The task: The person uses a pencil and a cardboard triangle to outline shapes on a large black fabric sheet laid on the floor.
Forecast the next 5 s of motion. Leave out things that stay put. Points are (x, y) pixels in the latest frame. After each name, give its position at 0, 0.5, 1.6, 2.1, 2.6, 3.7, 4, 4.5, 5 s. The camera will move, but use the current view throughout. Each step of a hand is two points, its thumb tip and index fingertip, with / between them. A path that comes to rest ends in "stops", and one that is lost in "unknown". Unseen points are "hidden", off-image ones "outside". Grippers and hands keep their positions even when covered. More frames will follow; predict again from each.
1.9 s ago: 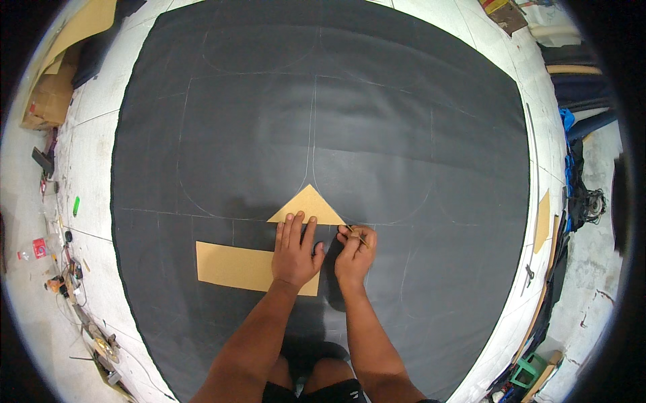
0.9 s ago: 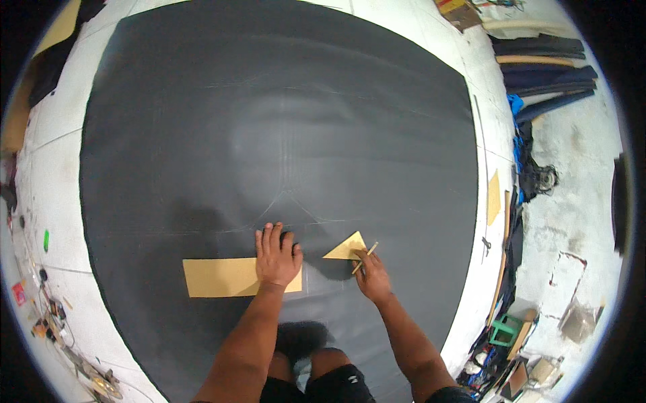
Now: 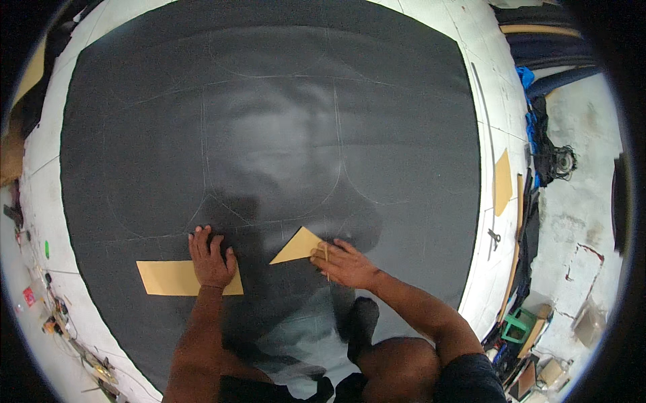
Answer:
tan cardboard triangle: (300, 247) (330, 204) (336, 194) (336, 195) (337, 196) (336, 196) (337, 197) (335, 196) (418, 184)
yellow pencil: (327, 261) (353, 215) (354, 211) (356, 212) (369, 219) (370, 218) (371, 219) (359, 217) (436, 198)
tan cardboard rectangle: (187, 278) (191, 282) (298, 284) stops
left hand: (226, 249)/(219, 236) (232, 251)/(215, 236) (341, 228)/(332, 205) (340, 230)/(331, 206) (338, 231)/(330, 207) (342, 230)/(334, 209) (341, 232)/(334, 209) (336, 233)/(333, 210) (324, 231)/(320, 210)
right hand: (327, 274)/(313, 258) (343, 224)/(339, 212) (347, 216)/(346, 205) (346, 217)/(345, 207) (358, 225)/(359, 218) (356, 225)/(361, 221) (357, 225)/(362, 221) (346, 226)/(353, 222) (419, 194)/(428, 193)

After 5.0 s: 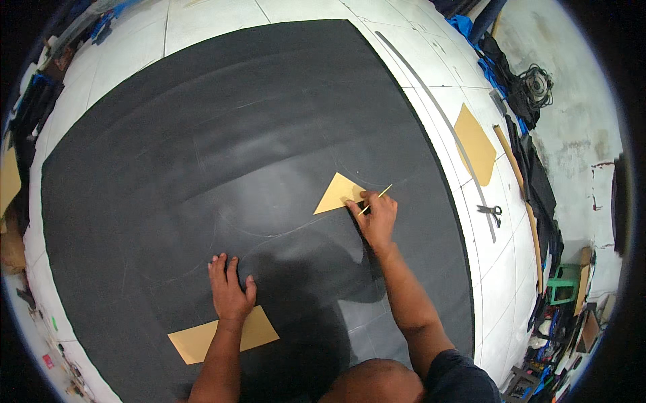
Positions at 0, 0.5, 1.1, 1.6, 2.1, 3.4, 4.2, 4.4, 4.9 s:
yellow pencil: (376, 199) (376, 199) (378, 202) (374, 208) (377, 209) (374, 209) (387, 194) (376, 193) (347, 207)
left hand: (246, 279)/(232, 259) (237, 277)/(227, 261) (333, 228)/(331, 205) (327, 222)/(332, 207) (323, 209)/(315, 194) (321, 211)/(318, 194) (357, 226)/(349, 199) (362, 228)/(355, 201) (370, 228)/(367, 206)
right hand: (348, 205)/(363, 198) (352, 199)/(366, 191) (352, 202)/(365, 198) (351, 204)/(366, 194) (350, 205)/(367, 194) (350, 205)/(365, 194) (400, 191)/(391, 192) (379, 186)/(367, 185) (340, 213)/(337, 209)

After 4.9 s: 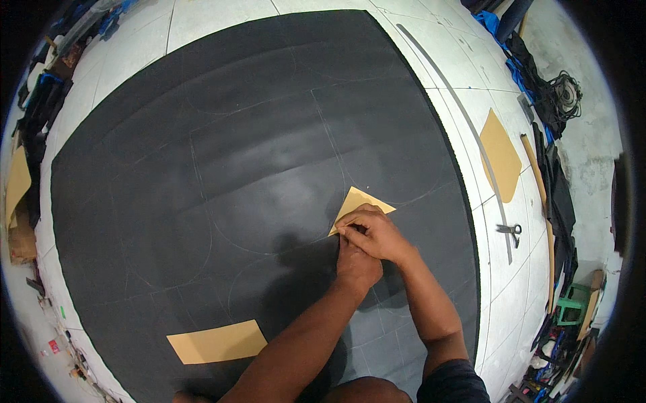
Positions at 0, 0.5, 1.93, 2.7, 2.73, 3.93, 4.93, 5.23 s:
yellow pencil: (351, 226) (352, 211) (402, 211) (400, 255) (398, 257) (391, 254) (382, 226) (381, 227)
left hand: (377, 246)/(376, 222) (373, 248)/(373, 220) (369, 251)/(360, 215) (365, 250)/(358, 215) (365, 250)/(357, 214) (329, 227)/(341, 210) (332, 222)/(341, 200) (332, 222)/(339, 199)
right hand: (343, 233)/(340, 227) (346, 214)/(345, 210) (397, 208)/(396, 207) (395, 251)/(394, 241) (394, 252)/(392, 243) (382, 251)/(384, 242) (368, 228)/(374, 221) (367, 228)/(374, 218)

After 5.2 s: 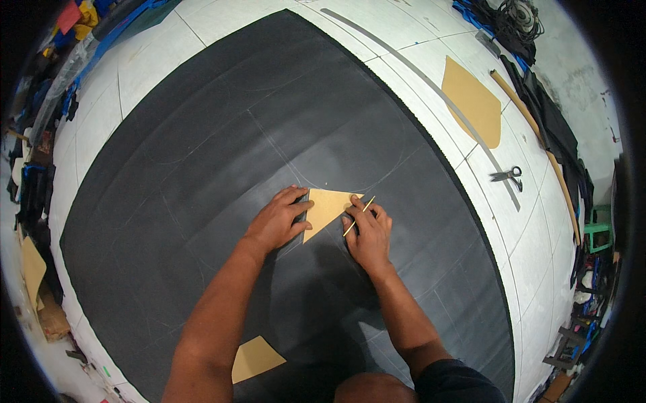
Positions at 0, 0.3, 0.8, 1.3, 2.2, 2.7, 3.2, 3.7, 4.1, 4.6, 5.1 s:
tan cardboard triangle: (325, 208) (323, 207) (322, 208) (324, 207) (325, 207) (328, 206) (328, 205) (329, 205) (329, 204) (323, 204) (215, 282)
yellow pencil: (359, 217) (358, 217) (356, 217) (359, 216) (359, 216) (379, 209) (342, 221) (373, 191) (370, 193) (354, 224) (347, 221)
left hand: (308, 226)/(310, 203) (306, 226)/(309, 203) (306, 226)/(308, 201) (307, 224)/(311, 201) (309, 228)/(316, 199) (308, 226)/(327, 202) (308, 227)/(328, 202) (308, 226)/(329, 203) (309, 227)/(328, 202) (303, 226)/(316, 205) (225, 301)/(211, 287)
right hand: (346, 222)/(349, 210) (344, 223)/(347, 209) (343, 224)/(347, 209) (345, 224)/(347, 209) (345, 222)/(347, 208) (386, 204)/(381, 195) (337, 223)/(339, 218) (367, 194)/(369, 192) (363, 198)/(367, 195) (345, 229)/(343, 224) (340, 226)/(338, 222)

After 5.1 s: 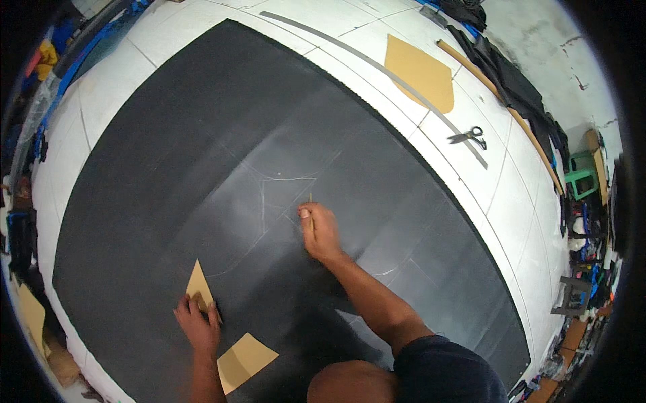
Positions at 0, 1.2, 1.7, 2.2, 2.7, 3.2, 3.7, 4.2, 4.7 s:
tan cardboard triangle: (199, 288) (245, 299) (245, 256) (215, 254) (212, 252) (231, 244) (231, 250) (234, 239) (235, 219)
yellow pencil: (310, 206) (283, 241) (261, 240) (223, 252) (214, 242) (243, 235) (240, 238) (240, 227) (239, 203)
left hand: (211, 305)/(196, 294) (258, 313)/(234, 304) (258, 312)/(235, 301) (258, 315)/(236, 305) (256, 314)/(233, 303) (262, 312)/(240, 301) (262, 315)/(239, 305) (141, 347)/(134, 335) (122, 311)/(115, 302)
right hand: (304, 211)/(303, 208) (277, 251)/(276, 246) (253, 265)/(251, 244) (231, 265)/(224, 261) (220, 262)/(215, 252) (241, 250)/(238, 241) (242, 251)/(238, 243) (245, 243)/(239, 233) (246, 235)/(240, 215)

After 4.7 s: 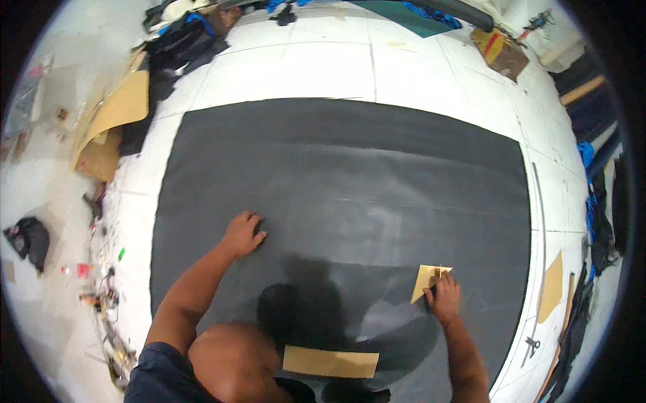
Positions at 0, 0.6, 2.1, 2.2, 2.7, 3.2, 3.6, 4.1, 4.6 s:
tan cardboard triangle: (427, 278) (342, 224) (301, 194) stops
yellow pencil: (440, 274) (357, 230) (327, 213) stops
left hand: (262, 235)/(260, 219) (271, 200)/(270, 186) (309, 224)/(306, 200) stops
right hand: (423, 293)/(433, 280) (338, 242)/(351, 227) (319, 230)/(320, 223) stops

